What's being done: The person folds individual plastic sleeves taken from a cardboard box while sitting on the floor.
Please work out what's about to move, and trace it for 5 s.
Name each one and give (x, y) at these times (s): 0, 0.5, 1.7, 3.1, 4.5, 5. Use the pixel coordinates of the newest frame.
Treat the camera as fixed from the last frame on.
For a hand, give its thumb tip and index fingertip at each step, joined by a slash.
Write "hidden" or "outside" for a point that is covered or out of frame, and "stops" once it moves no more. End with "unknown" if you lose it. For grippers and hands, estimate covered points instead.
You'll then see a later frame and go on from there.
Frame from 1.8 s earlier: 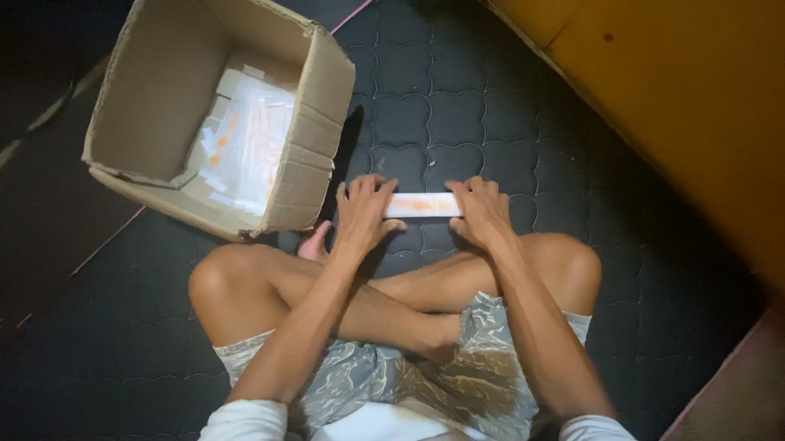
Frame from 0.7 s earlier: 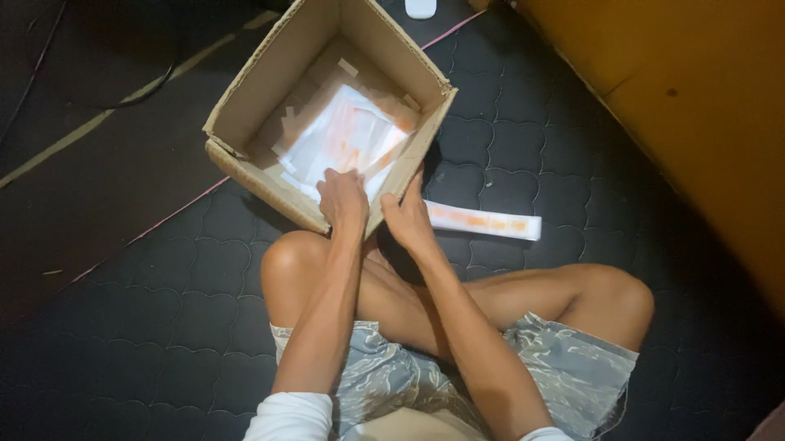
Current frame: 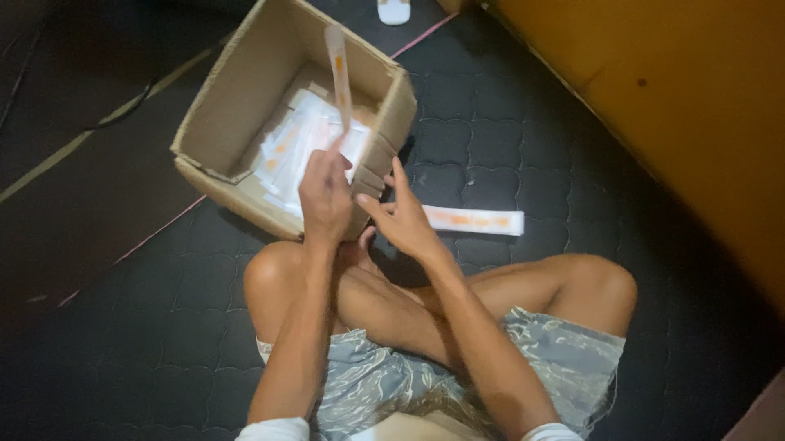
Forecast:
clear plastic sleeve with orange print: (340, 86) (473, 205) (486, 217) (456, 216) (473, 227) (466, 257)
left hand: (336, 158)/(348, 136) (446, 218)/(462, 196) (485, 238)/(475, 191) (424, 221)/(423, 206) (479, 216)/(484, 208) (479, 237)/(471, 252)
right hand: (361, 197)/(397, 161) (520, 198)/(514, 184) (517, 223)/(513, 214) (507, 203)/(501, 196) (468, 228)/(454, 227) (478, 223)/(469, 221)

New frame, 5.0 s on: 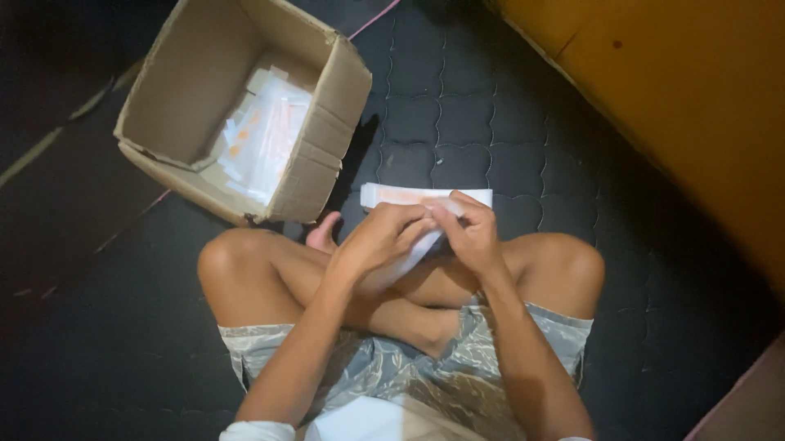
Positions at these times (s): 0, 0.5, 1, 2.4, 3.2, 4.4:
clear plastic sleeve with orange print: (420, 245) (458, 196) (453, 205) (429, 192) (404, 171) (424, 185)
left hand: (430, 224)/(424, 239) (389, 211)/(401, 213) (396, 200)/(408, 203) (432, 201)/(432, 186) (399, 184)/(407, 182) (367, 197)/(375, 189)
right hand: (432, 209)/(423, 207) (520, 171)/(502, 166) (412, 198)/(402, 188) (464, 183)/(453, 171) (475, 180)/(454, 166) (490, 179)/(482, 180)

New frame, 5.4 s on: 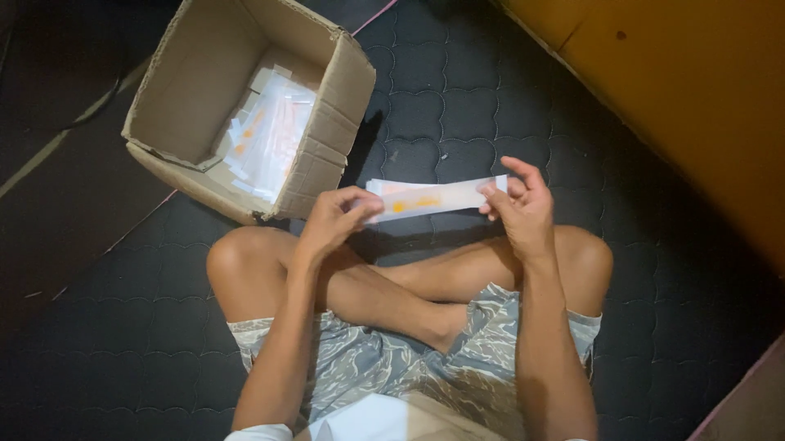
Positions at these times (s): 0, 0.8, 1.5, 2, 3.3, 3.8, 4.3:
clear plastic sleeve with orange print: (435, 198) (482, 188) (429, 189) (427, 197) (431, 194) stops
left hand: (380, 208)/(379, 204) (402, 191)/(407, 185) (359, 183)/(368, 174) (398, 225)/(407, 176) (375, 197)/(366, 177) (374, 198)/(375, 187) (413, 212)/(418, 174)
right hand: (486, 191)/(505, 161) (491, 181)/(492, 148) (401, 205)/(411, 176) (451, 223)/(441, 181) (475, 211)/(470, 181) stops

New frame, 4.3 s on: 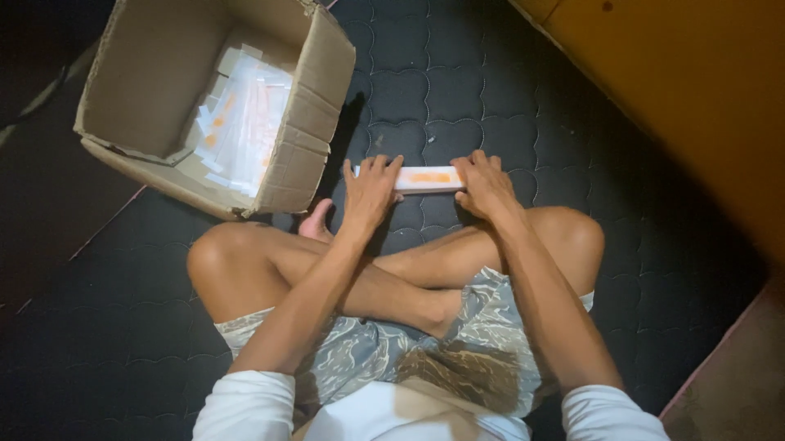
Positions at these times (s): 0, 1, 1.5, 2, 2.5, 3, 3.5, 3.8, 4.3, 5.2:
open cardboard box: (217, 100) (217, 100) (235, 101) (240, 101) (223, 104) stops
clear plastic sleeve with orange print: hidden hidden (284, 135) (280, 128) (413, 135) (428, 179) (431, 194) (427, 181) (460, 188) (410, 171)
left hand: (397, 199)/(400, 159) (245, 98)/(245, 78) (299, 166)/(275, 147) (252, 137)/(255, 133) (361, 161)/(385, 148) (386, 187)/(377, 136) (424, 199)/(436, 194) (374, 188)/(382, 177) (389, 190)/(396, 187) (390, 207)/(386, 199)
right hand: (460, 197)/(456, 169) (376, 172)/(382, 131) (283, 162)/(323, 121) (292, 161)/(333, 126) (465, 129)/(454, 125) (484, 156)/(477, 152) (480, 167)/(468, 157) (495, 160)/(488, 149) (409, 197)/(404, 169) (476, 164)/(467, 153)

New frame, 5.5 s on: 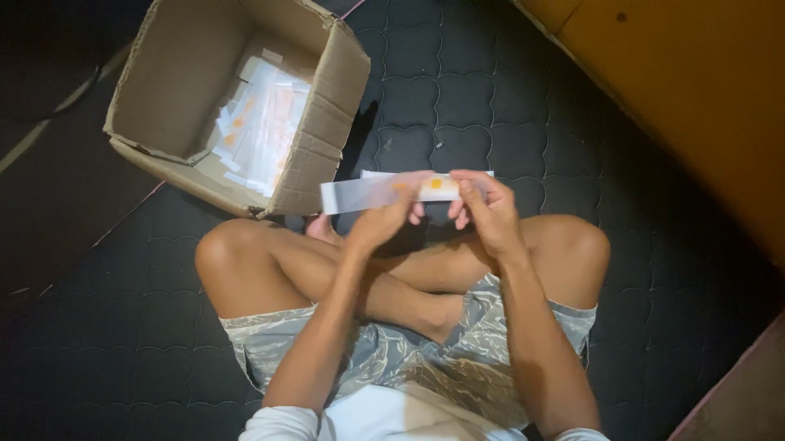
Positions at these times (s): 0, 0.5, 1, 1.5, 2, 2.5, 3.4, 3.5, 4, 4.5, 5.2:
clear plastic sleeve with orange print: (395, 190) (411, 183) (415, 186) (431, 213) (394, 186) (425, 185) (513, 197) (521, 198) (502, 188) (433, 186) (410, 211)
left hand: (411, 177)/(428, 178) (359, 178)/(366, 161) (349, 178)/(366, 168) (387, 176)/(405, 177) (364, 164)/(376, 152) (439, 213)/(432, 144) (493, 207)/(495, 205) (497, 203)/(499, 202) (413, 198)/(417, 199) (368, 206)/(373, 206) (383, 203)/(388, 206)
right hand: (463, 183)/(453, 173) (477, 176)/(465, 162) (480, 178)/(466, 168) (421, 199)/(411, 194) (448, 211)/(439, 214) (466, 186)/(442, 184) (542, 180)/(529, 177) (536, 186)/(525, 172) (540, 172)/(525, 184) (479, 167)/(471, 170) (425, 201)/(421, 180)

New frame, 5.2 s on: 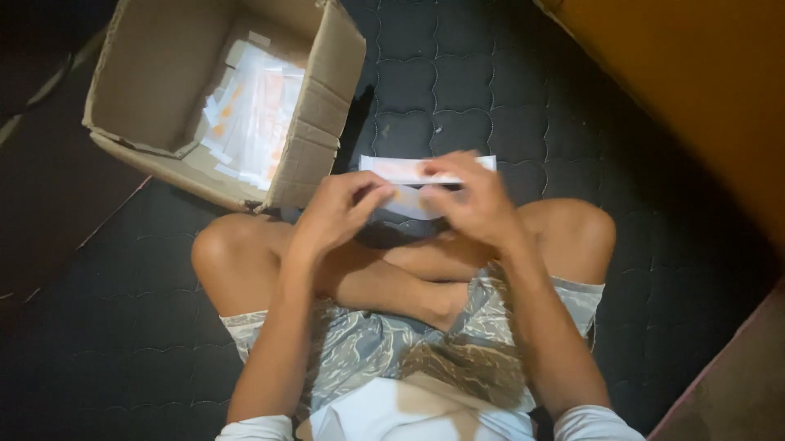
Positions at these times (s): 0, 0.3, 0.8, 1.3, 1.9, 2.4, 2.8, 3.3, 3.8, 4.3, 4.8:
clear plastic sleeve with orange print: (413, 202) (405, 200) (406, 206) (451, 177) (423, 179) (417, 207) (412, 199) (401, 205) (425, 153) (428, 171) (431, 173)
left hand: (384, 194)/(390, 196) (395, 184)/(401, 179) (412, 186)/(414, 189) (391, 202)/(400, 202) (364, 197)/(373, 196) (393, 201)/(400, 202) (401, 193)/(408, 180) (395, 200)/(390, 187) (363, 150)/(359, 145) (385, 172)/(365, 144) (387, 193)/(390, 165)
right hand: (428, 190)/(423, 168) (405, 197)/(402, 190) (419, 182)/(415, 180) (527, 143)/(517, 141) (502, 148)/(489, 143) (415, 211)/(413, 193) (418, 200)/(414, 195) (415, 205)/(408, 198) (483, 151)/(486, 136) (477, 165)/(494, 141) (464, 189)/(459, 161)

